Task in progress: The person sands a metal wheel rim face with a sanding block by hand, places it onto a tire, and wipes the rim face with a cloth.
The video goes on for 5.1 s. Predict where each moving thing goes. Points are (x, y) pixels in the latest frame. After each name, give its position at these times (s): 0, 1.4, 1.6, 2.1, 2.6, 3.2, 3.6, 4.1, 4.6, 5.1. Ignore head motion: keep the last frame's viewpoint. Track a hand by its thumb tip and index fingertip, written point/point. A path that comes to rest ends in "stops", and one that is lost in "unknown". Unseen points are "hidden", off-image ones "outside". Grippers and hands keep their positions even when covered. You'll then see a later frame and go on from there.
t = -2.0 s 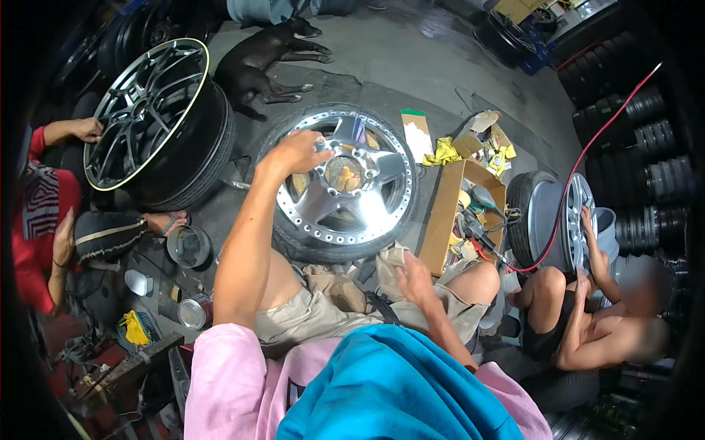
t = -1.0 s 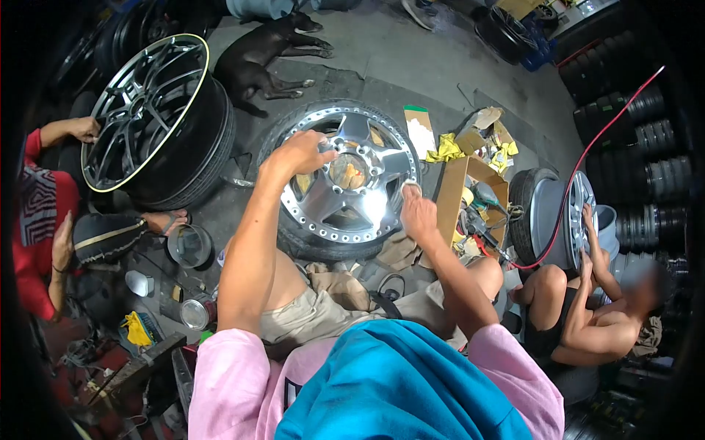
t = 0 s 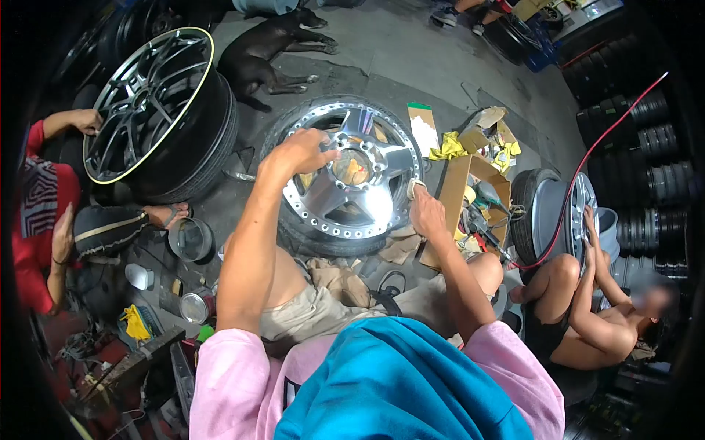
beige wiping cloth: (407, 235) (412, 244) (393, 255) (374, 253) (371, 255) (338, 238) (353, 242) (380, 259) (351, 247) (370, 274)
left hand: (335, 154)/(324, 141) (321, 156)/(310, 148) (331, 157)/(320, 146) (325, 157)/(313, 146) (319, 159)/(308, 148) (322, 154)/(310, 145) (314, 156)/(302, 147) (309, 159)/(299, 153) (320, 164)/(310, 157) (311, 184)/(303, 190)
right hand: (414, 198)/(414, 186) (423, 226)/(419, 215) (400, 244)/(393, 231) (376, 247)/(370, 233) (378, 250)/(374, 242) (346, 252)/(337, 241) (360, 256)/(351, 243) (389, 248)/(383, 238) (356, 254)/(355, 245) (385, 255)/(381, 251)

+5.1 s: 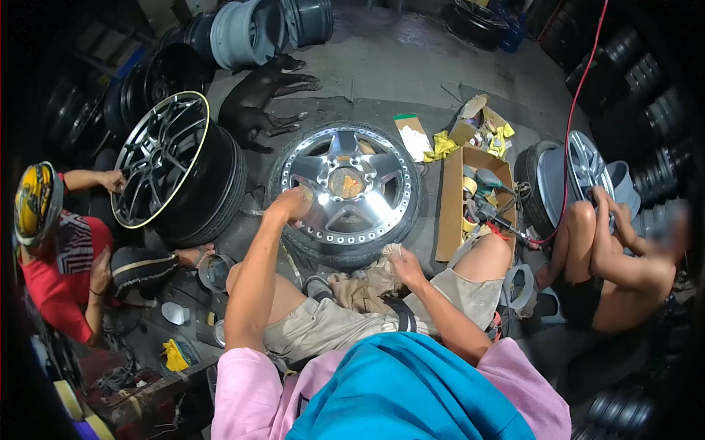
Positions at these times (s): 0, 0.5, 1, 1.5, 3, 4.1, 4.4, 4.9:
beige wiping cloth: (381, 275) (381, 267) (396, 252) (368, 244) (341, 245) (348, 252) stops
left hand: (308, 201)/(304, 208) (322, 215)/(311, 220) (349, 234)/(342, 236) (299, 180)/(297, 186) (268, 177)/(264, 183) (278, 178)/(273, 183) (278, 180)/(274, 186) (274, 182)/(270, 189)
right hand: (390, 254)/(387, 252) (384, 245)/(377, 242) (404, 227)/(401, 217) (377, 247)/(372, 236) (350, 253)/(344, 247) (344, 236)/(338, 228) (342, 227)/(336, 219) (342, 226)/(335, 217)

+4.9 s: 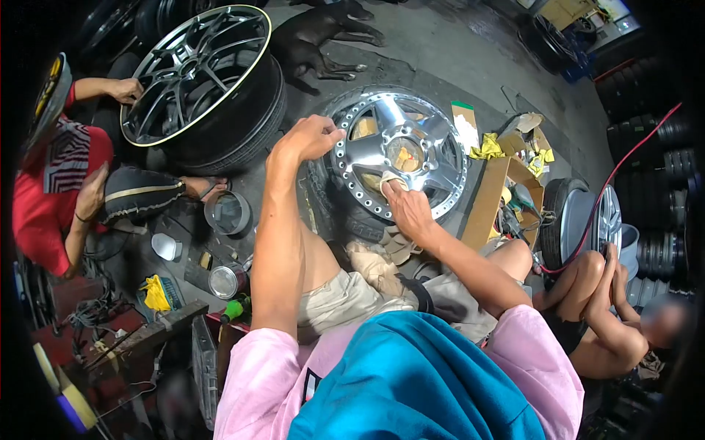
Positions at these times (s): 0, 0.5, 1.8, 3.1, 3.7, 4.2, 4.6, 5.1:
beige wiping cloth: (395, 233) (389, 227) (405, 253) (405, 233) (403, 232) (404, 232) (382, 226) (369, 206)
left hand: (344, 134)/(333, 139) (346, 135)/(335, 139) (385, 222)/(384, 207) (331, 112)/(325, 122) (344, 123)/(336, 129) (346, 127)/(338, 129) stops
right hand: (395, 202)/(389, 190) (376, 199)/(368, 182) (418, 230)/(407, 229) (402, 197)/(396, 189) (395, 183)/(387, 175) (409, 193)/(403, 187) (388, 220)/(377, 210) (377, 210)/(367, 200)

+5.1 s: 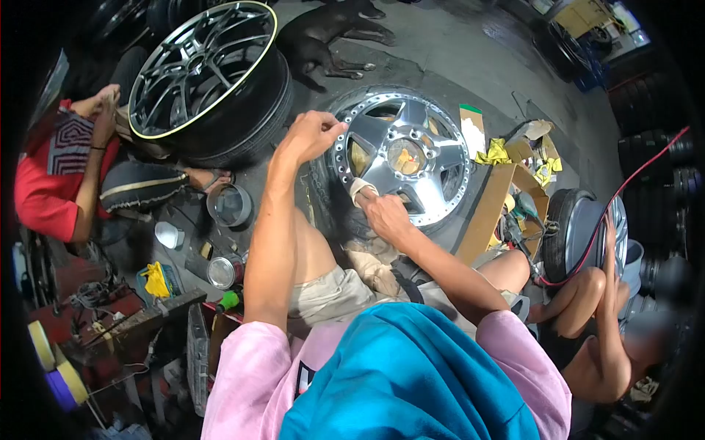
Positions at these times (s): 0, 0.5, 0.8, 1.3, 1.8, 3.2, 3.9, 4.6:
beige wiping cloth: (365, 207) (397, 237) (415, 244) (402, 264) (417, 263) (414, 219) stops
left hand: (345, 126)/(336, 129) (350, 129)/(341, 131) (338, 126)/(330, 132) (350, 196)/(353, 173) (356, 211)/(354, 179) (341, 119)/(332, 121) (351, 135)/(341, 136) (343, 135)/(334, 137)
right hand: (372, 212)/(363, 201) (405, 212)/(395, 201) (422, 233)/(418, 226) (399, 281)/(397, 277) (395, 278)/(396, 277) (400, 159)/(394, 150) (402, 160)/(398, 149) (404, 173)/(396, 160)

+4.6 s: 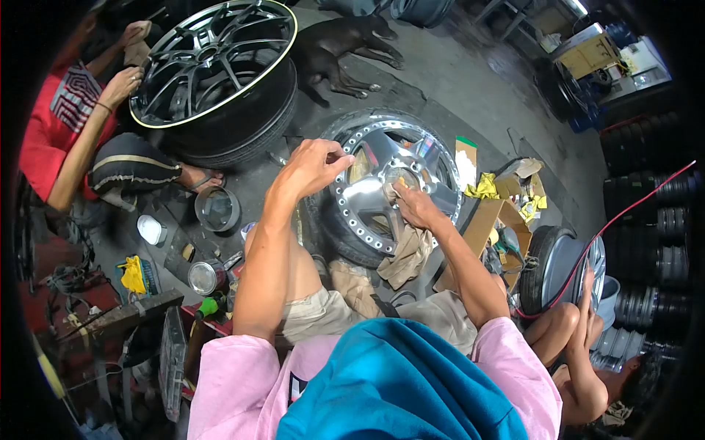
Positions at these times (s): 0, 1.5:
right hand: (400, 202)/(394, 188) (413, 263)/(404, 254)

